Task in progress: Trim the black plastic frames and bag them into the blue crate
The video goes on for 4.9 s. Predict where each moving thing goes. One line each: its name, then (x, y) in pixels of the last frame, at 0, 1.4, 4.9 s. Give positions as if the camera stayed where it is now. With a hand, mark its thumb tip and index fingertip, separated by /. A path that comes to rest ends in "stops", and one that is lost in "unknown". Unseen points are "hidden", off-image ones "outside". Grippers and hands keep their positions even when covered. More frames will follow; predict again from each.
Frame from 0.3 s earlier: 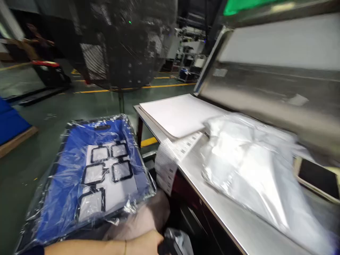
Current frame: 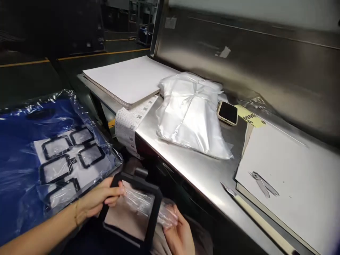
black plastic frame: (133, 211) (117, 237) (100, 178)
clear plastic bag: (149, 205) (135, 228) (101, 178)
left hand: (127, 187)/(121, 188) (126, 199)/(123, 211) (99, 161)/(97, 158)
right hand: (172, 203)/(161, 199) outside (115, 94)/(124, 85)

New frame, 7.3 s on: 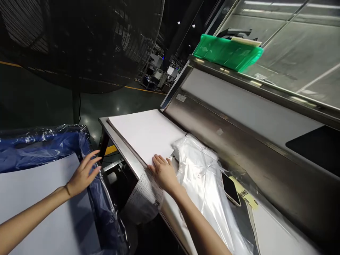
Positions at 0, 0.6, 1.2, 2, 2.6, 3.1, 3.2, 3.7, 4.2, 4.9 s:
stack of white paper sheets: (148, 135) (150, 130) (151, 132) (153, 130) (152, 132) (154, 131) (153, 130) stops
left hand: (99, 165)/(101, 157) (152, 156)/(152, 154) (152, 138)/(152, 136) (155, 151)/(153, 151) (152, 146)/(150, 147) (157, 147)/(158, 145) (155, 143)/(157, 139) (155, 137)/(155, 138) (154, 138)/(154, 138) (153, 141)/(153, 140)
right hand: (149, 164)/(151, 158) (154, 152)/(155, 153) (157, 167)/(157, 161) (170, 146)/(167, 147) (162, 156)/(161, 155) (166, 147)/(165, 146) (168, 147)/(168, 143) (156, 165)/(154, 164) (155, 162)/(154, 162) (158, 163)/(158, 163)

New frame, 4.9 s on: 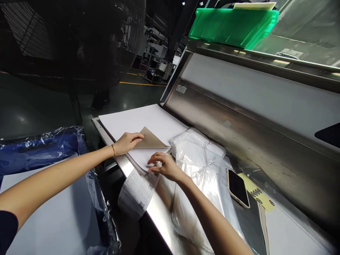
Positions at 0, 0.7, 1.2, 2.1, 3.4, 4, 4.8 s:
left hand: (144, 140)/(145, 139) (145, 146)/(148, 143) (146, 143)/(151, 135) (147, 151)/(147, 150) (147, 145)/(147, 145) (150, 147)/(149, 145) (146, 137)/(147, 132)
right hand: (148, 164)/(150, 163) (153, 144)/(153, 145) (147, 167)/(147, 164) (153, 147)/(152, 145) (145, 167)/(144, 164) (154, 143)/(153, 144) (170, 151)/(172, 156)

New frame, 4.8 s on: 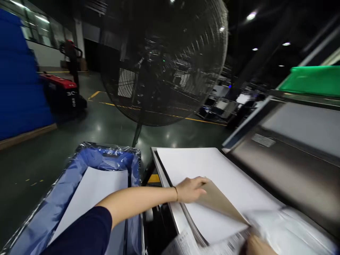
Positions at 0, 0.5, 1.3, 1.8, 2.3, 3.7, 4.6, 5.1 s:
stack of white paper sheets: (210, 186) (209, 183) (202, 177) (203, 178) (202, 178) (197, 179) stops
black pen: hidden hidden (267, 243) (244, 245) (241, 247) outside outside hidden
bundle of clear plastic bags: (297, 234) (297, 234) (297, 234) (297, 234) (297, 234) (297, 234) (297, 234) outside
left hand: (208, 190)/(208, 183) (217, 224)/(219, 208) (207, 217)/(209, 215) (208, 206)/(209, 206) (207, 206)/(209, 206) (205, 209)/(208, 212) (228, 250)/(242, 248) unknown

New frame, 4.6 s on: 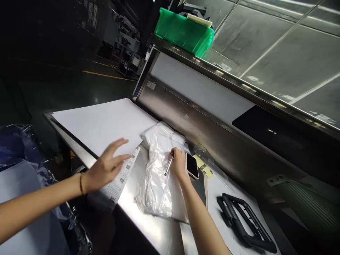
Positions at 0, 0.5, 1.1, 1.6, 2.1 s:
black pen: (169, 164) (203, 171) (191, 159) (187, 153) (194, 185)
bundle of clear plastic bags: (160, 174) (171, 153) (171, 173) stops
left hand: (126, 160)/(133, 154) (185, 180)/(180, 164) (168, 163)/(167, 161) (163, 163)/(162, 161) (145, 158)/(147, 158)
right hand: (170, 149)/(171, 147) (187, 147)/(189, 144) (185, 149)/(186, 147) (190, 148)/(190, 146) (177, 166)/(171, 170)

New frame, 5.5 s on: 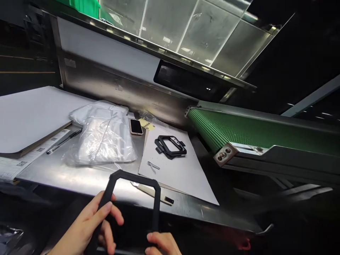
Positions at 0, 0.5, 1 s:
black plastic frame: (127, 216) outside outside
left hand: (115, 197)/(116, 196) (72, 242)/(78, 233) outside

